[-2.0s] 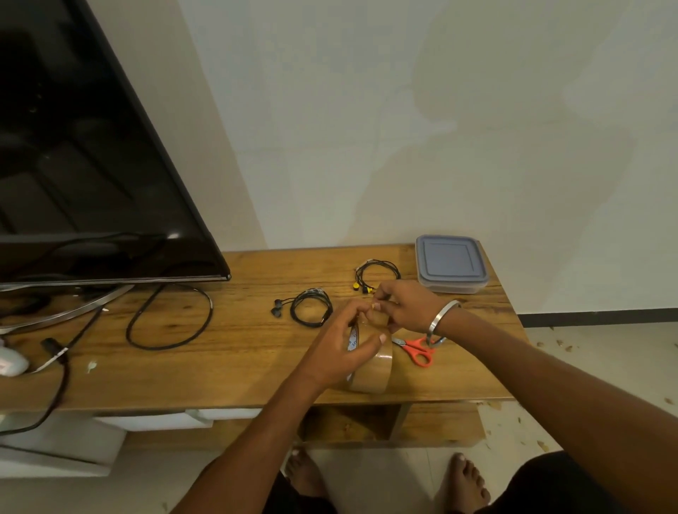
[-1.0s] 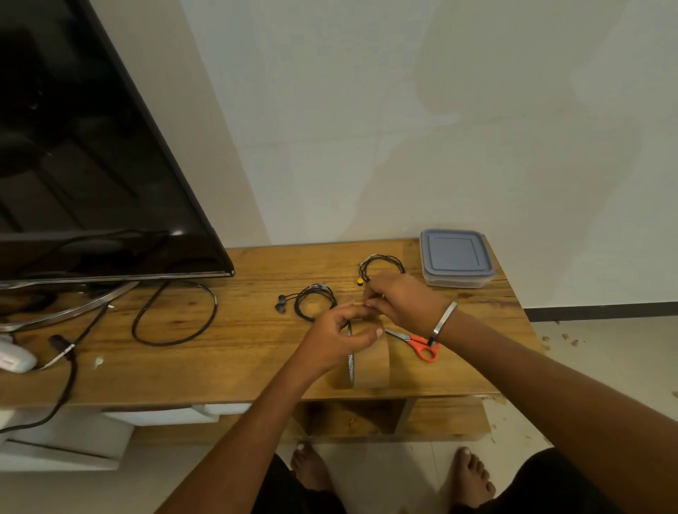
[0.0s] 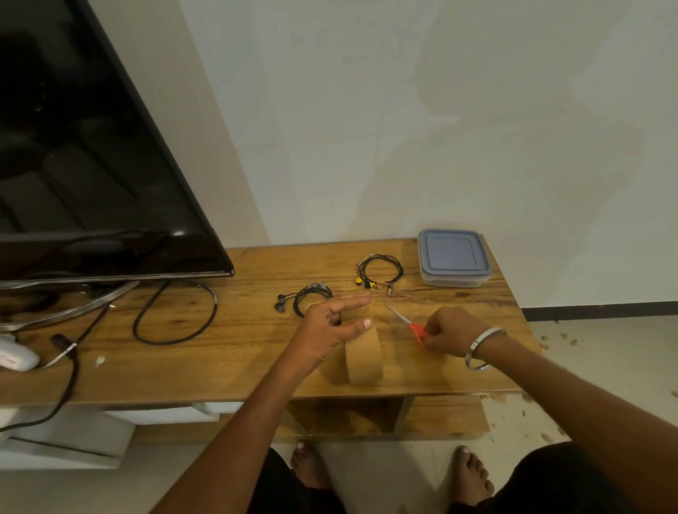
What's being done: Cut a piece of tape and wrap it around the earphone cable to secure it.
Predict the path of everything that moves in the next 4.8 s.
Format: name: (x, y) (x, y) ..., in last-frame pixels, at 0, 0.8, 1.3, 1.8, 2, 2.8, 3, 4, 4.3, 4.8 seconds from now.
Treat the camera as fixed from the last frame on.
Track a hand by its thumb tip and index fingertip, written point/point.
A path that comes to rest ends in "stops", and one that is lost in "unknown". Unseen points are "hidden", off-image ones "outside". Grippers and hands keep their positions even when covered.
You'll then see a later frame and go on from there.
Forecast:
brown tape roll: (363, 353) (362, 353) (360, 356) (358, 357) (359, 357) (360, 359) (359, 359) (362, 360) (372, 353) (388, 335)
orange-handled scissors: (415, 329) (409, 320) (398, 318) (397, 318) (396, 318) (391, 318) (392, 318) (467, 319) (464, 319) (456, 313)
left hand: (369, 323)/(369, 297) (362, 315)/(366, 299) (366, 322)/(375, 304) (366, 324)/(375, 304) (366, 324)/(375, 304) (368, 324)/(377, 302) (369, 324)/(378, 302) (379, 322)/(383, 285) (383, 315)/(385, 278) (388, 300)/(389, 264)
right hand: (417, 335)/(431, 344) (421, 336)/(426, 329) (412, 333)/(417, 328) (412, 328)/(415, 324) (412, 331)/(414, 326) (402, 331)/(410, 325) (405, 329)/(412, 324) (468, 320)/(491, 319) (469, 320)/(482, 319) (463, 309)/(474, 312)

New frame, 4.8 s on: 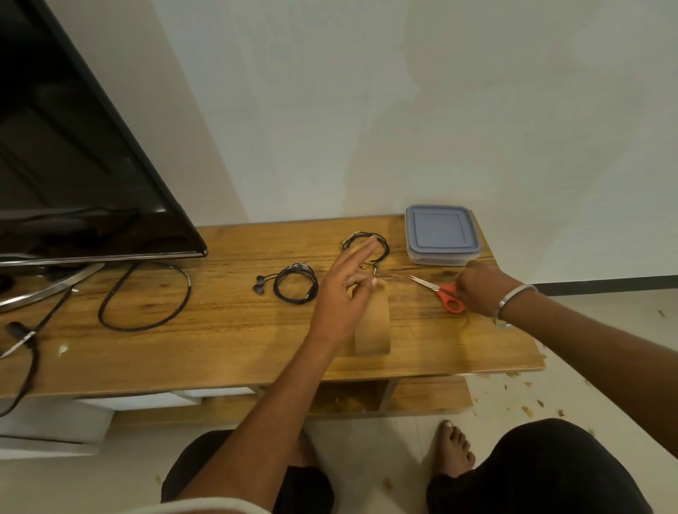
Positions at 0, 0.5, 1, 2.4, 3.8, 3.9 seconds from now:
brown tape roll: (372, 319) (374, 316) (402, 309) (434, 317) stops
small strip of brown tape: hidden hidden hidden (373, 272) (330, 277) (329, 280)
left hand: (373, 281)/(374, 242) (373, 278)/(373, 242) (381, 272)/(368, 238) (368, 295)/(357, 248) (276, 278)/(269, 257) (283, 275)/(270, 259)
right hand: (451, 288)/(462, 291) (378, 301)/(365, 286) (410, 296)/(416, 300) (400, 267)/(401, 258) (341, 272)/(340, 277) (339, 277)/(338, 281)

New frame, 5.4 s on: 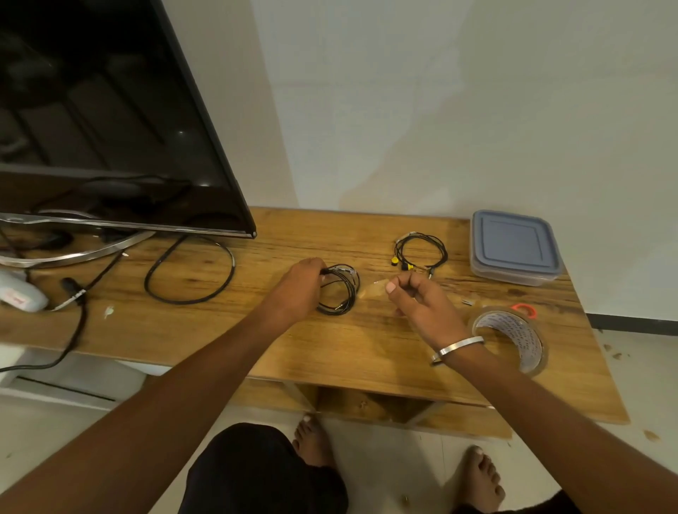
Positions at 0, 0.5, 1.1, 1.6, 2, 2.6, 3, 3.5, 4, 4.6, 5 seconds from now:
coiled black earphones: (337, 289) (337, 295) (343, 291) (372, 298) (369, 309) (374, 287) (363, 286) (375, 298) stops
small strip of brown tape: (374, 288) (376, 294) (379, 297) (381, 259) (388, 280) (403, 263) (409, 262) (407, 261) (404, 262) (389, 281) (389, 282)
left hand: (323, 273)/(324, 268) (325, 282)/(324, 274) (321, 281)/(332, 272) (366, 283)/(366, 281) (365, 289)/(371, 287) (361, 264)/(365, 264) (343, 265)/(348, 259) (364, 297)/(369, 289) (372, 285)/(381, 273) (373, 283)/(385, 274) (370, 279)/(377, 277)
right hand: (386, 285)/(385, 290) (389, 288)/(388, 294) (390, 291)/(390, 297) (390, 265)/(396, 258) (389, 270)/(396, 274) (378, 301)/(410, 262) (378, 289)/(414, 261) (387, 283)/(417, 259) (389, 283)/(411, 255) (397, 266)/(397, 270) (392, 275)/(395, 277)

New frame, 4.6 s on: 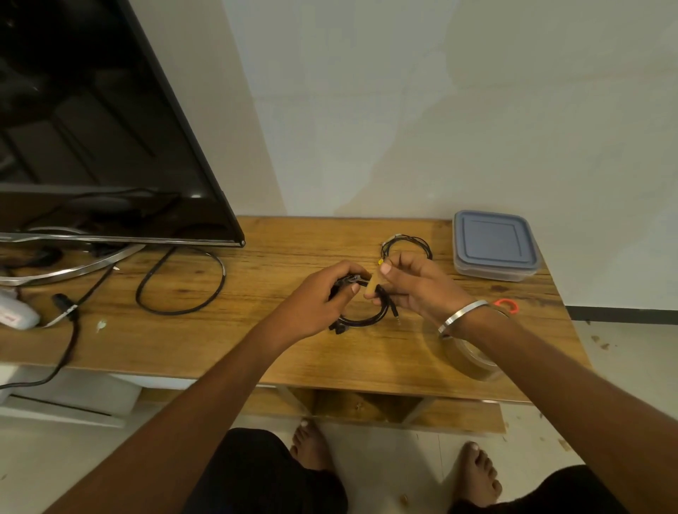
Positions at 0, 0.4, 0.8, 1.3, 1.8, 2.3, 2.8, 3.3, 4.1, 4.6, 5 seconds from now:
coiled black earphones: (362, 302) (364, 303) (364, 303) (368, 304) (369, 304) (368, 310) (365, 315) (361, 316) (341, 299) (331, 282) (325, 278)
small strip of brown tape: (373, 283) (373, 284) (373, 288) (373, 286) (373, 286) (371, 293) (368, 293) (364, 293) (345, 278) (335, 265) (328, 262)
left hand: (358, 285)/(369, 276) (355, 282)/(362, 279) (371, 287)/(370, 280) (371, 288)/(370, 281) (362, 284)/(367, 272) (363, 291)/(372, 284) (362, 292)/(371, 286) (357, 291)/(365, 285) (328, 279)/(339, 274) (316, 268)/(320, 252) (310, 264)/(314, 254)
right hand: (380, 268)/(380, 271) (376, 277)/(378, 278) (374, 275)/(378, 277) (373, 278)/(381, 279) (374, 277)/(375, 284) (371, 284)/(368, 300) (372, 277)/(369, 284) (366, 304)/(364, 275) (348, 273)/(345, 271) (338, 267)/(335, 262) (328, 270)/(330, 258)

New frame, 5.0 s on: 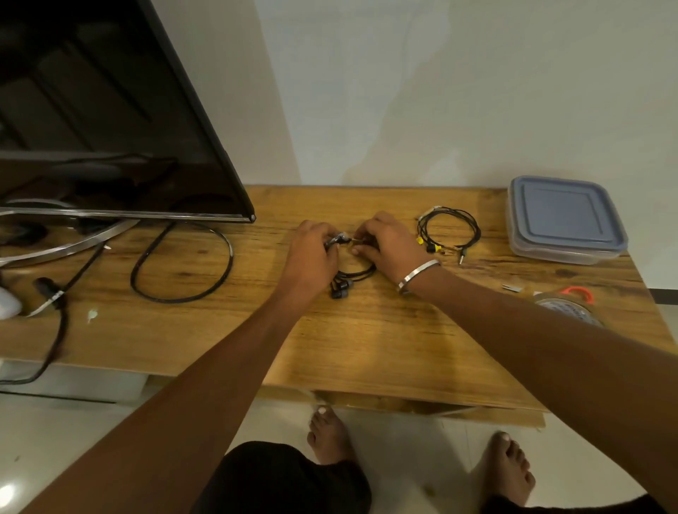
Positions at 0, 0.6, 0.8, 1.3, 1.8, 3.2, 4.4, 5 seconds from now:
brown tape roll: (565, 317) (565, 317) (565, 317) (565, 317) (578, 346) (588, 349) (591, 343) (592, 343)
coiled black earphones: (353, 260) (357, 266) (360, 268) (368, 273) stops
left hand: (332, 242)/(337, 231) (327, 255)/(317, 235) (332, 262)/(329, 240) (484, 315)/(477, 292) (506, 318)/(495, 287) (619, 355)/(587, 255) (607, 338)/(598, 287) (619, 347)/(601, 282)
right hand: (355, 250)/(357, 236) (380, 263)/(379, 241) (421, 260)/(413, 238) (561, 303)/(561, 277) (530, 351)/(548, 353) (577, 277)/(566, 277) (587, 265)/(577, 264) (612, 296)/(593, 286)

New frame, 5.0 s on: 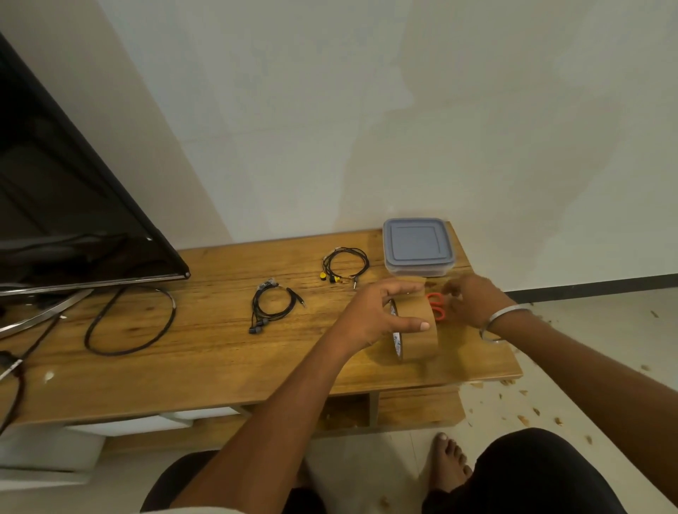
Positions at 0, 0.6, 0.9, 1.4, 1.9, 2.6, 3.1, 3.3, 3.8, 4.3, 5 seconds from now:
brown tape roll: (414, 326) (414, 327) (414, 327) (413, 329) (413, 332) (415, 332) (415, 333) (415, 333) (415, 331) (413, 342) (407, 337)
orange-handled scissors: (434, 305) (438, 308) (460, 302) (475, 302) (469, 296) (454, 293) (443, 294) (439, 295) (458, 279) (466, 314) (470, 305)
small strip of brown tape: hidden hidden hidden hidden hidden hidden hidden hidden (407, 270) (404, 269) (390, 259)
left hand: (429, 326)/(422, 286) (426, 326)/(425, 280) (426, 330)/(423, 280) (428, 330)/(425, 280) (427, 334)/(426, 283) (426, 336)/(427, 285) (428, 336)/(428, 284) (426, 336)/(426, 280) (430, 335)/(422, 267) (418, 307)/(418, 268) (404, 301)/(397, 259)
right hand: (448, 295)/(442, 290) (433, 310)/(452, 318) (468, 315)/(471, 317) (478, 330)/(486, 322) (482, 316)/(480, 308) (467, 308)/(468, 299) (451, 308)/(457, 300) (447, 307)/(452, 299) (461, 295)/(467, 295) (466, 314)/(481, 309) (414, 325)/(406, 314)

